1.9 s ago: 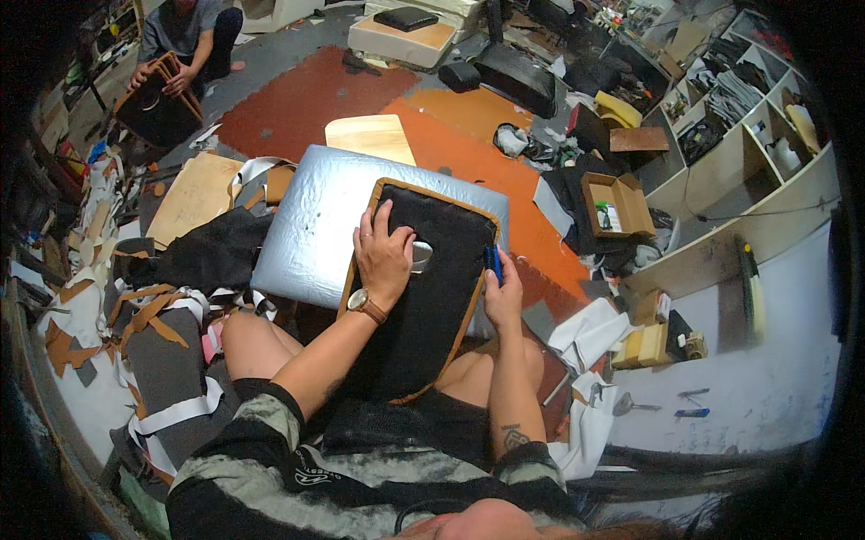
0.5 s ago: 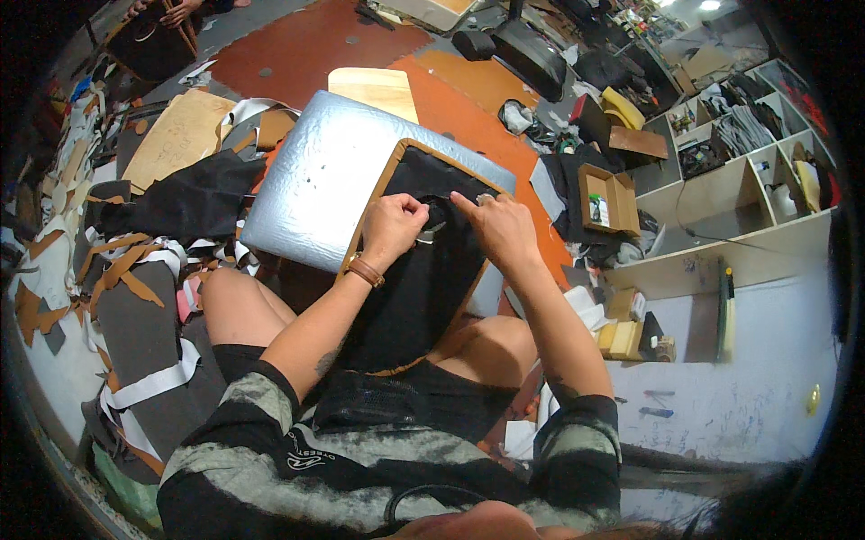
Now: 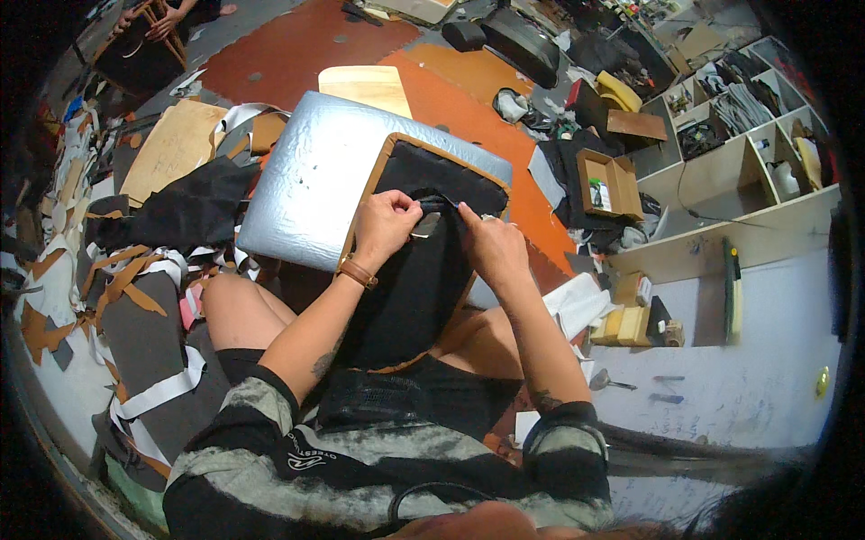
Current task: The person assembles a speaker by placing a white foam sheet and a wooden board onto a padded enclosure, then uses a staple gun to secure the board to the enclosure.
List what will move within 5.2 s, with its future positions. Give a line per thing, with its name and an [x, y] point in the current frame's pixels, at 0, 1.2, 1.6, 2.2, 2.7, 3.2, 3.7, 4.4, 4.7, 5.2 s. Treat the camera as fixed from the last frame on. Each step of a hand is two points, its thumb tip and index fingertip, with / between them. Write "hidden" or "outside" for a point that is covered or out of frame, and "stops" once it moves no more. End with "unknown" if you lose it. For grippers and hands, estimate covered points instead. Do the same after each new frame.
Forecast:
black panel with tan trim and round hole: [416, 259] [407, 255] [407, 255] [406, 256] [409, 250] [397, 252] [403, 244] [446, 267] [462, 199] [296, 53]
blue-handled scissors: [456, 209] [457, 239] [446, 228] [434, 248] [412, 261] [562, 348] hidden hidden hidden hidden
round black fabric cutout: [430, 207] [425, 203] [424, 207] [424, 210] [423, 207] hidden hidden [155, 175] stops
silver padded work stand: [341, 186] [341, 186] [341, 186] [341, 186] [341, 186] [341, 186] [341, 186] [341, 186] [341, 186] [392, 196]
left hand: [418, 205]/[411, 209] [432, 207]/[425, 197] [431, 205]/[423, 197] [430, 202]/[423, 201] [433, 193]/[425, 196] [148, 226]/[155, 225] [355, 299]/[350, 302] [397, 299]/[366, 295] [406, 248]/[393, 262] [299, 131]/[275, 117]
right hand: [474, 232]/[464, 207] [455, 248]/[461, 238] [449, 243]/[453, 235] [426, 251]/[431, 258] [402, 253]/[398, 263] [577, 333]/[570, 339] [490, 356]/[478, 354] [548, 317]/[547, 313] [528, 320]/[536, 322] [523, 317]/[529, 319]

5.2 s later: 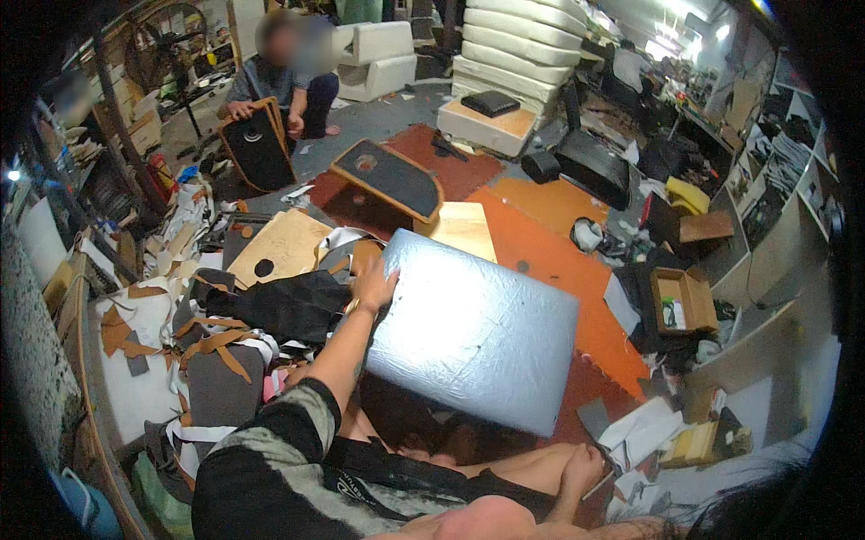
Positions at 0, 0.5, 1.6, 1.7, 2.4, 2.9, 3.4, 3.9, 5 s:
silver padded work stand: [473, 328] [475, 333] [468, 338] [466, 337] [437, 341] [443, 339] [460, 338] [442, 320] [460, 328]
white-backed tan upholstery sheet: [642, 432] [642, 432] [642, 432] [642, 432] [645, 435] [687, 441] [637, 442] stops
white-backed tan upholstery sheet: [635, 499] [635, 499] [635, 499] [635, 499] [635, 499] [635, 499] [635, 499] [635, 499] outside
left hand: [397, 262]/[378, 246] [393, 281]/[381, 267] [378, 276]/[367, 262] [376, 276]/[365, 262] [359, 267]/[349, 255] [360, 269]/[349, 256] [373, 271]/[362, 257] [358, 260]/[347, 247] [356, 282]/[341, 275]
right hand: [584, 445]/[591, 448] [582, 448]/[589, 451] [578, 448]/[580, 452] [584, 444]/[582, 450] [599, 444]/[611, 444] [722, 450]/[720, 452] [628, 445]/[639, 444] outside outside

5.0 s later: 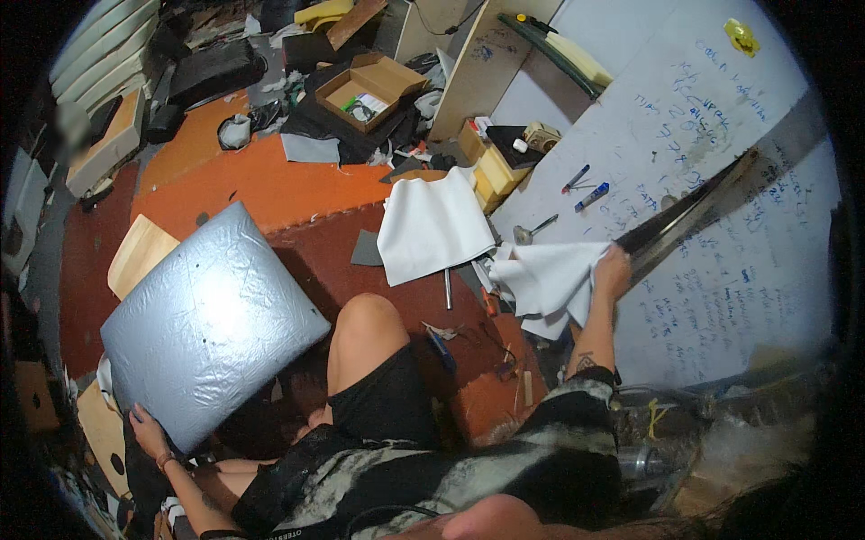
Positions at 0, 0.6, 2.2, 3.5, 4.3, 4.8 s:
silver padded work stand: [212, 324] [213, 314] [153, 411] stops
white-backed tan upholstery sheet: [554, 281] [496, 148] [209, 332] [207, 328] [210, 337] [207, 344]
left hand: [135, 403]/[129, 410] [143, 399]/[134, 396] [202, 428]/[177, 441] [149, 412]/[146, 419] [163, 431]/[160, 438] [161, 432]/[153, 438]
right hand: [611, 246]/[611, 251] [535, 64]/[521, 73] [270, 246]/[284, 231] [291, 275]/[313, 270] [294, 267]/[310, 265] [288, 274]/[301, 267]

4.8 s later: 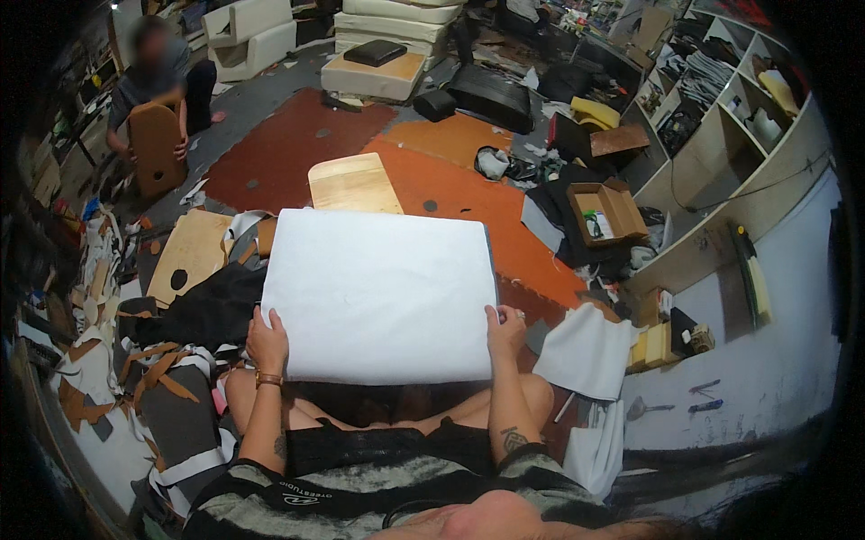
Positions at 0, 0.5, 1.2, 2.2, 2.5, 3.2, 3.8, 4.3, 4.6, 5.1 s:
white-backed tan upholstery sheet: [378, 297] [385, 298] [378, 295] [326, 268] [329, 266] [362, 281] [345, 372] stops
plywood board with rounded corners: [354, 185] [354, 185] [354, 185] [342, 191] [338, 187] [407, 64] [623, 368] [532, 292] [254, 264] [322, 392]
left hand: [271, 311]/[254, 306] [281, 322]/[258, 307] [410, 254]/[403, 233] [414, 256]/[407, 235] [414, 254]/[408, 233] [410, 251]/[401, 232] [384, 284]/[438, 261] [337, 295]/[358, 262] [134, 320]/[185, 248] [214, 323]/[239, 292]
right hand: [488, 310]/[499, 313] [493, 314]/[497, 319] [467, 241]/[473, 228] [391, 237]/[416, 221] [389, 233]/[411, 216] [529, 108]/[535, 111] [492, 345]/[479, 319] [413, 365]/[415, 336] [487, 343]/[501, 305] [510, 340]/[534, 319]

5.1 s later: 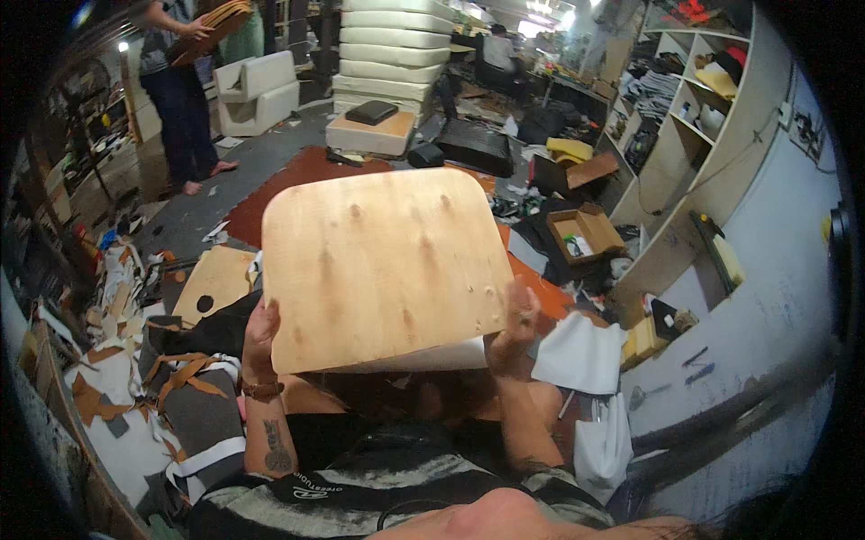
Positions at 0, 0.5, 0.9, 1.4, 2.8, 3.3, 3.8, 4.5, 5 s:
white-backed tan upholstery sheet: [419, 359] [419, 359] [419, 359] [419, 359] [419, 359] [419, 359] [314, 308] [391, 306] [391, 306]
plywood board with rounded corners: [385, 267] [420, 242] [501, 214] [483, 253] [463, 247] [461, 241] [358, 222] [398, 294] [459, 179]
left hand: [270, 298]/[289, 280] [302, 306]/[313, 291] [349, 210]/[344, 186] [459, 230]/[478, 196] [402, 151]/[402, 164] [376, 336]/[365, 320] [298, 324]/[301, 321] [315, 332]/[309, 335] [342, 283]/[342, 279]
right hand: [498, 307]/[512, 284] [492, 304]/[466, 282] [513, 282]/[521, 268] [476, 307]/[472, 310] [454, 324]/[459, 322] [472, 325]/[480, 317] [394, 305]/[385, 282] [457, 340]/[479, 336] [586, 259]/[585, 246]

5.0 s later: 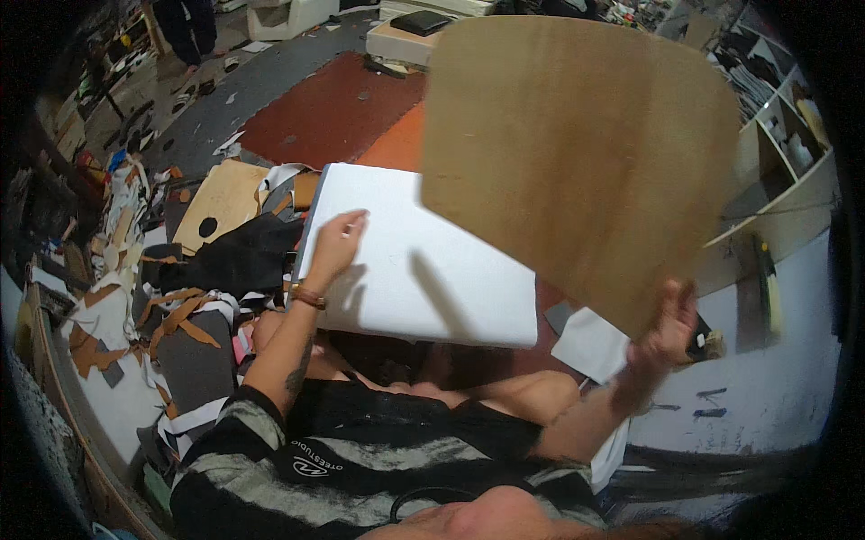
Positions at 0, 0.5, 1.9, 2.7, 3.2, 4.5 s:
plywood board with rounded corners: [581, 162] [565, 213] [603, 238] [610, 216] [463, 186] [417, 261]
left hand: [364, 224]/[365, 218] [361, 229]/[363, 239] [458, 309]/[458, 307] [286, 231]/[283, 215] [327, 223]/[330, 218] [330, 267]/[327, 257]
right hand: [672, 288]/[673, 267] [647, 275]/[643, 259] [665, 303]/[657, 300] [672, 334]/[673, 317] [561, 261]/[560, 254] [513, 308]/[516, 295]

